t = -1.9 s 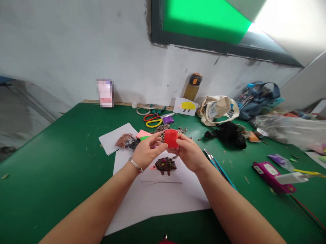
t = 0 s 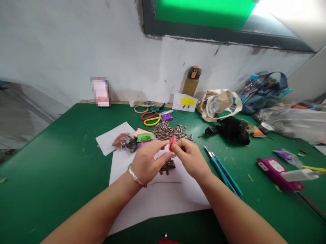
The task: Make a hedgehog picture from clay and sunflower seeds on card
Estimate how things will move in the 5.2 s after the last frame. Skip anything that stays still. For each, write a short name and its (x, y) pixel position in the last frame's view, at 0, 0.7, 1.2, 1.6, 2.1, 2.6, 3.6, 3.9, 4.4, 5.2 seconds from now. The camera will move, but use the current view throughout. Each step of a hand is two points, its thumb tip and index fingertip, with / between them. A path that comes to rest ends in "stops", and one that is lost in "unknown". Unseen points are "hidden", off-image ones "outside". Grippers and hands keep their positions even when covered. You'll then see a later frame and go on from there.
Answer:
bag of red clay: (172, 144) (170, 145) (171, 145) (170, 144) (170, 144) (170, 144) (167, 144) (167, 146) (163, 144) (165, 150)
left hand: (170, 153)/(169, 143) (168, 152)/(171, 149) (169, 153)/(173, 151) (168, 153)/(174, 152) (168, 151)/(171, 154) (166, 151)/(171, 156) (160, 152)/(161, 158) (164, 150)/(162, 158) (164, 149)/(163, 158) (167, 155)/(169, 141)
right hand: (172, 146)/(175, 152) (170, 150)/(165, 153) (172, 153)/(170, 160) (171, 150)/(169, 156) (169, 149)/(170, 155) (170, 149)/(172, 157) (172, 154)/(175, 160) (172, 154)/(175, 160) (169, 149)/(167, 153) (173, 149)/(171, 148)

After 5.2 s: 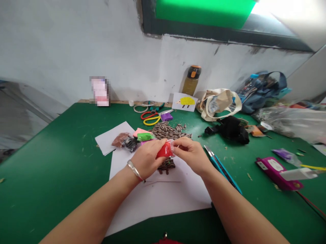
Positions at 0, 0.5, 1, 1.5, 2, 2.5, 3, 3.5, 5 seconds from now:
bag of red clay: (165, 150) (166, 150) (164, 150) (138, 135) (130, 142) (126, 145) stops
left hand: (167, 154)/(169, 141) (166, 155)/(169, 142) (163, 153)/(167, 142) (144, 139)/(142, 130) (137, 145)/(134, 138) (158, 143)/(159, 142) (164, 131)/(176, 134) (149, 127)/(167, 130) (149, 126)/(166, 130)
right hand: (173, 148)/(171, 148) (172, 149)/(171, 152) (169, 151)/(168, 153) (177, 142)/(176, 144) (177, 141)/(177, 144) (174, 145)/(172, 142) (171, 148)/(164, 145) (155, 164)/(158, 139) (163, 155)/(156, 151)

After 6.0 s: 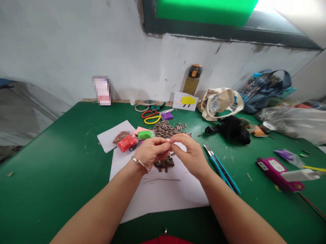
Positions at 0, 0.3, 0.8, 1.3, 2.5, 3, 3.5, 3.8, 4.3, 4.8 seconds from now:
bag of red clay: (126, 143) (126, 143) (126, 143) (126, 143) (126, 143) (113, 148) (110, 150) (110, 151) (111, 150) (114, 149)
bag of green clay: (145, 135) (145, 135) (145, 135) (145, 135) (147, 134) (146, 132) (143, 129) (141, 129) (143, 128) (144, 128)
small piece of red clay: (170, 142) (169, 144) (170, 154) (170, 159) stops
bag of magenta clay: (147, 144) (147, 144) (147, 144) (147, 144) (147, 144) (145, 145) (143, 141) (143, 139) (144, 139) (133, 139)
small white paper sheet: (113, 136) (113, 136) (113, 136) (113, 136) (113, 136) (113, 136) (104, 138) stops
bag of brown clay: (121, 137) (121, 137) (121, 137) (121, 137) (121, 137) (121, 137) (111, 138) (110, 139) stops
bag of pale pink clay: (140, 129) (140, 129) (140, 129) (140, 129) hidden hidden (130, 128) (128, 127) hidden hidden
left hand: (173, 144)/(171, 145) (171, 141)/(172, 149) (154, 142)/(156, 146) (152, 142)/(152, 148) (146, 139)/(148, 131) (141, 134)/(142, 132) (150, 143)/(147, 131) (149, 140)/(144, 130) (145, 136)/(143, 126) (144, 131)/(142, 123)
right hand: (173, 145)/(170, 144) (172, 147)/(168, 146) (175, 156)/(170, 157) (175, 159)/(172, 162) (175, 151)/(171, 154) (174, 150)/(171, 153) (176, 149)/(172, 153) (176, 153)/(174, 156) (179, 146)/(177, 145) (176, 146)/(175, 149)

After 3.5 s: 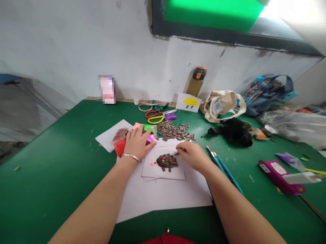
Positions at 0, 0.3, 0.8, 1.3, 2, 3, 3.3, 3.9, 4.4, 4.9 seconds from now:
bag of red clay: (120, 147) (120, 147) (122, 146) (127, 145) stops
bag of green clay: (149, 128) (147, 127) (149, 126) (149, 127) (167, 129) (172, 139) stops
bag of magenta clay: (151, 139) (150, 137) (152, 137) (141, 136) stops
left hand: (154, 142)/(152, 130) (153, 139)/(149, 129) (150, 135)/(148, 125) (149, 130)/(147, 122) (162, 132)/(161, 125) (171, 141)/(173, 138) stops
right hand: (180, 149)/(176, 152) (180, 152)/(178, 156) (183, 146)/(181, 145) (180, 146)/(179, 148) (182, 136)/(177, 134) (182, 140)/(181, 145) (180, 141)/(181, 146) (180, 142)/(178, 140) (181, 142)/(177, 139) (181, 144)/(175, 137)

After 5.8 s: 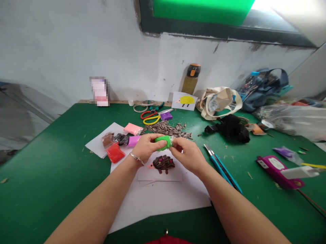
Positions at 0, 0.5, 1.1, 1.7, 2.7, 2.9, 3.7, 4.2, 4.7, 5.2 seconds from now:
bag of green clay: (164, 142) (159, 138) (160, 138) (159, 138) (144, 129) (156, 135) (165, 145) (144, 132) stops
left hand: (169, 143)/(170, 139) (164, 137)/(163, 134) (164, 138)/(164, 135) (163, 138)/(163, 135) (146, 128)/(144, 126) (157, 134)/(157, 131) (168, 145)/(169, 141) (147, 132)/(145, 128) (151, 129)/(152, 129) (153, 141)/(154, 146)
right hand: (173, 148)/(174, 152) (176, 142)/(176, 143) (177, 138)/(176, 143) (176, 139)/(176, 145) (175, 139)/(174, 139) (175, 139)/(172, 139) (172, 146)/(175, 151) (176, 139)/(177, 144) (174, 139)/(173, 147) (173, 140)/(172, 146)

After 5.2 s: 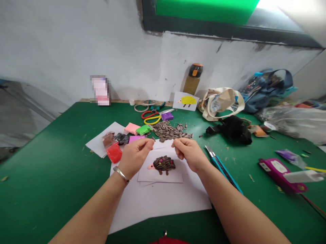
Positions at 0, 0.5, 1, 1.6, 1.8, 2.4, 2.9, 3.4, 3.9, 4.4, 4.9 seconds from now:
card with seed hedgehog: (161, 165) (161, 165) (161, 165) (161, 165) (161, 165) (161, 165) (161, 165) (161, 165) (162, 165) (163, 164) (166, 156)
small piece of red clay: (172, 163) (172, 163) (172, 163) (172, 163) (172, 163) (172, 163) (172, 163) (172, 163) (172, 163) (172, 163) (176, 153)
small piece of green clay: (174, 141) (172, 142) (169, 148) (168, 150) (163, 148) hidden hidden hidden (153, 156) (153, 156) (157, 146)
left hand: (154, 142)/(155, 147) (154, 142)/(155, 147) (153, 142)/(154, 147) (152, 141)/(152, 148) (151, 141)/(150, 149) (149, 140)/(147, 151) (149, 141)/(149, 150) (149, 141)/(148, 151) (149, 142)/(149, 149) (150, 142)/(151, 146) (156, 146)/(154, 139)
right hand: (174, 141)/(173, 147) (174, 143)/(173, 144) (171, 150)/(169, 150) (170, 151)/(169, 157) (167, 154)/(163, 151) (152, 161)/(151, 158) (157, 158)/(153, 160) (160, 158)/(152, 158) (177, 155)/(172, 153) (178, 152)/(174, 153) (178, 144)/(178, 143)

